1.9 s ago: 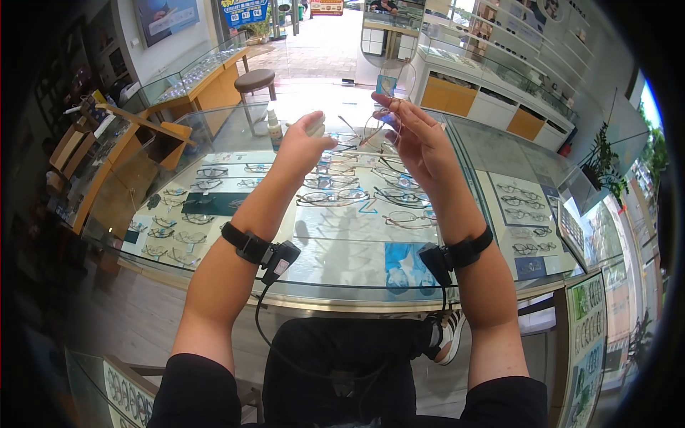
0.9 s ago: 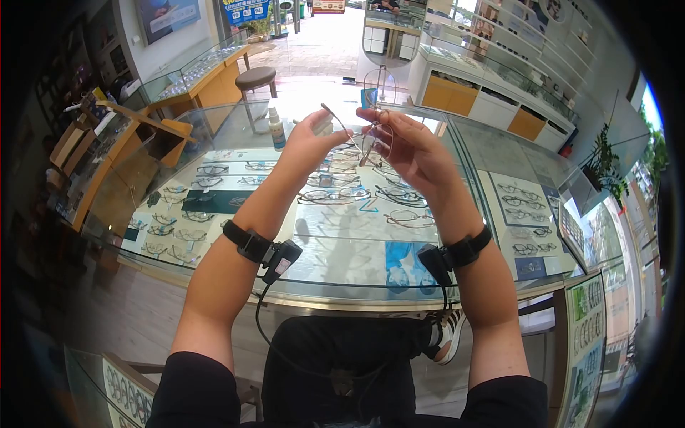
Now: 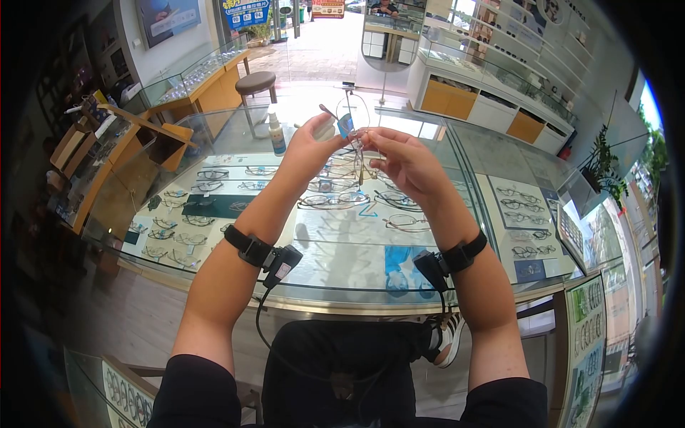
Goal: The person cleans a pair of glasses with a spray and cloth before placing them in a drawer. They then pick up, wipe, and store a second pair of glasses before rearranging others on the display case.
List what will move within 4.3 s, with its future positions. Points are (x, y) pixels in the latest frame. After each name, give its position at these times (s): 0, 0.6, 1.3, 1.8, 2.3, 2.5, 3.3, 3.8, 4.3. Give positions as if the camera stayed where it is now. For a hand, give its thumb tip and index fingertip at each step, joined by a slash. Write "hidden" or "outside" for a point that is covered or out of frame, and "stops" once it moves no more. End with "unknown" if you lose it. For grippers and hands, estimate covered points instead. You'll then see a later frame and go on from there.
thin rose-gold wire glasses: (354, 135) (364, 131) (405, 144) (405, 151) stops
pale cleaning cloth: (324, 129) (320, 128) (321, 127) (323, 127) (336, 131) (335, 129) (283, 216) (209, 239) (216, 233)
left hand: (355, 134)/(330, 117) (345, 130)/(327, 117) (344, 130)/(327, 117) (336, 135)/(330, 118) (328, 136)/(341, 110) (325, 133)/(341, 112) (261, 216)/(274, 221) (219, 249)/(217, 223) (245, 254)/(230, 219)
right hand: (376, 134)/(360, 135) (377, 130)/(362, 134) (426, 124)/(420, 133) (422, 126)/(415, 138) (419, 120)/(404, 131) (417, 117)/(399, 126) (430, 324)/(427, 312) (395, 341)/(405, 318) (391, 333)/(398, 314)

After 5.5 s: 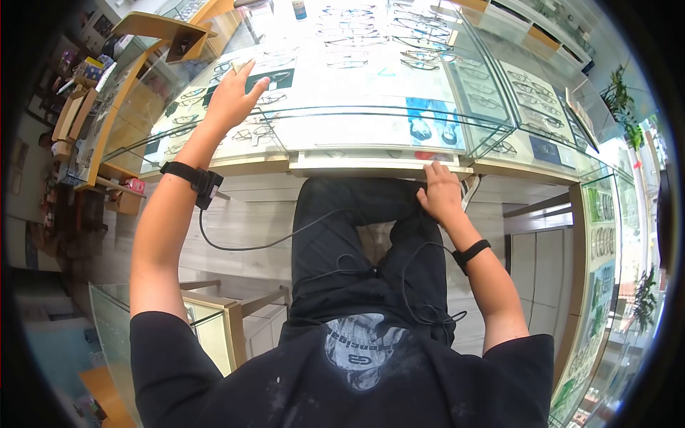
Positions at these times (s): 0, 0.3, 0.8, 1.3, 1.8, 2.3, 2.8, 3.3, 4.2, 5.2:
white drawer with wood and glass front: (380, 167) (381, 170) (380, 170) (381, 172) (380, 185) (378, 197) stops
dark-rimmed glasses: (426, 51) (426, 51) (426, 51) (426, 51) (426, 51) (426, 51) (426, 51) (426, 51) (415, 56) (430, 127)
right hand: (422, 190)/(427, 169) (421, 194)/(428, 172) (418, 195)/(427, 171) (419, 203)/(427, 177) (425, 234)/(429, 207) (434, 272)/(433, 252) (554, 212)/(558, 218) (517, 37)/(517, 34) (435, 61)/(435, 56) (453, 144)/(454, 143)

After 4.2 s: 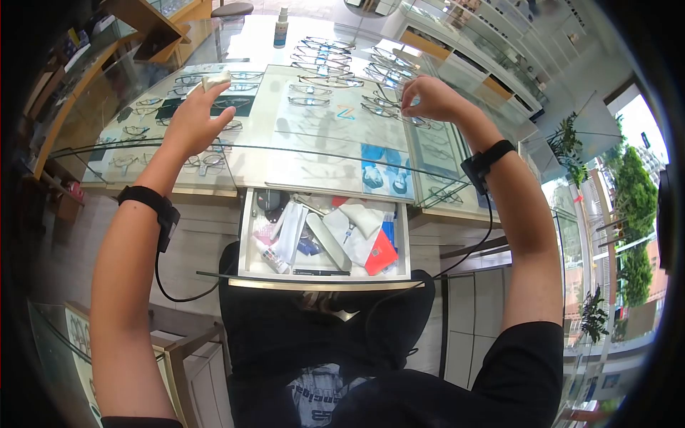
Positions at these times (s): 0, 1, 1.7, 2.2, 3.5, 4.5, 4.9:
dark-rimmed glasses: (385, 106) (384, 177) (380, 178) (382, 178) stops
dark-rimmed glasses: (389, 74) (389, 74) (389, 74) (389, 74) (385, 75) (365, 177) (374, 178)
right hand: (405, 114)/(406, 109) (407, 196)/(407, 195) (391, 182)/(392, 180) (395, 178)/(395, 177) (394, 79)/(402, 74) (394, 181)/(391, 178) (387, 197)/(387, 196)

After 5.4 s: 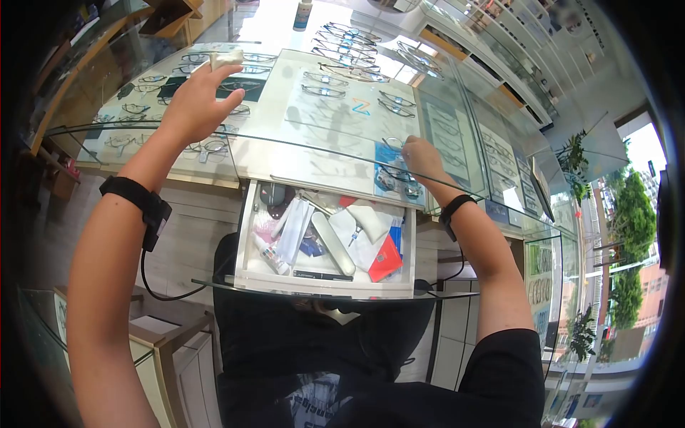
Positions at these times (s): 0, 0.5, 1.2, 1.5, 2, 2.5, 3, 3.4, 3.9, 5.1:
thin rose-gold wire glasses: (418, 59) (418, 59) (418, 59) (418, 59) (418, 59) (418, 59) (418, 59) (418, 59) (414, 58) (365, 202)
right hand: (407, 153)/(406, 156) (408, 155)/(406, 158) (411, 153)/(402, 149) (408, 158)/(406, 157) (409, 155)/(404, 151) (391, 170)/(391, 166) (434, 97)/(442, 99) (434, 62)/(434, 59) (424, 69)/(420, 66) (385, 206)/(386, 204)

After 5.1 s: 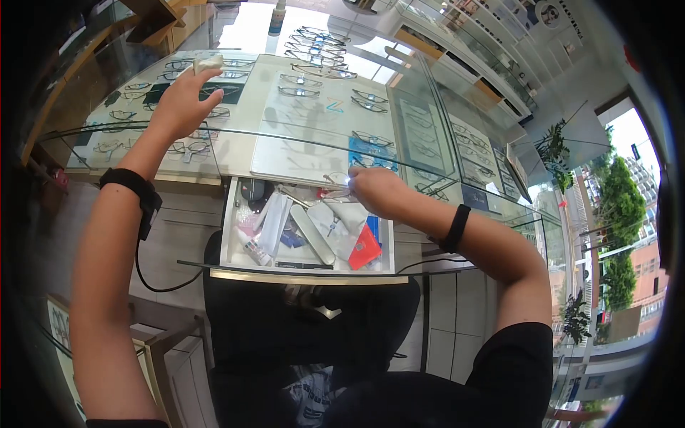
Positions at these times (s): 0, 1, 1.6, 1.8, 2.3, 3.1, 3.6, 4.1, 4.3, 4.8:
thin rose-gold wire glasses: (338, 189) (364, 118) (366, 120) (366, 120) (363, 126) (364, 119) (360, 119) stops
right hand: (358, 193)/(359, 192) (373, 121)/(373, 124) (379, 127)/(377, 124) (378, 124)/(377, 120) (325, 167)/(330, 163) (378, 124)/(376, 117) (376, 127)/(372, 119) (373, 125)/(372, 120) (373, 125)/(371, 119) (375, 119)/(374, 116)

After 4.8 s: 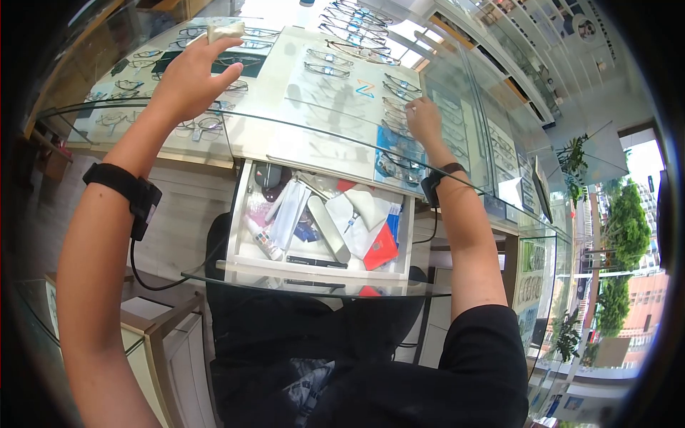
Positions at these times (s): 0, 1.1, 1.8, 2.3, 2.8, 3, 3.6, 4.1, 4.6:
thin brown-rimmed glasses: (362, 52) (362, 52) (351, 48) (330, 51) (296, 224) (308, 192) (302, 150) (305, 145) (304, 143)
left hand: (235, 66)/(236, 40) (237, 67)/(237, 34) (241, 69)/(245, 39) (248, 72)/(248, 38) stops
right hand: (409, 111)/(407, 107) (370, 71)/(376, 70) (361, 47)/(362, 45) (350, 58)/(355, 58) (322, 214)/(324, 212) (326, 189)/(327, 186) (320, 151)/(320, 152) stops

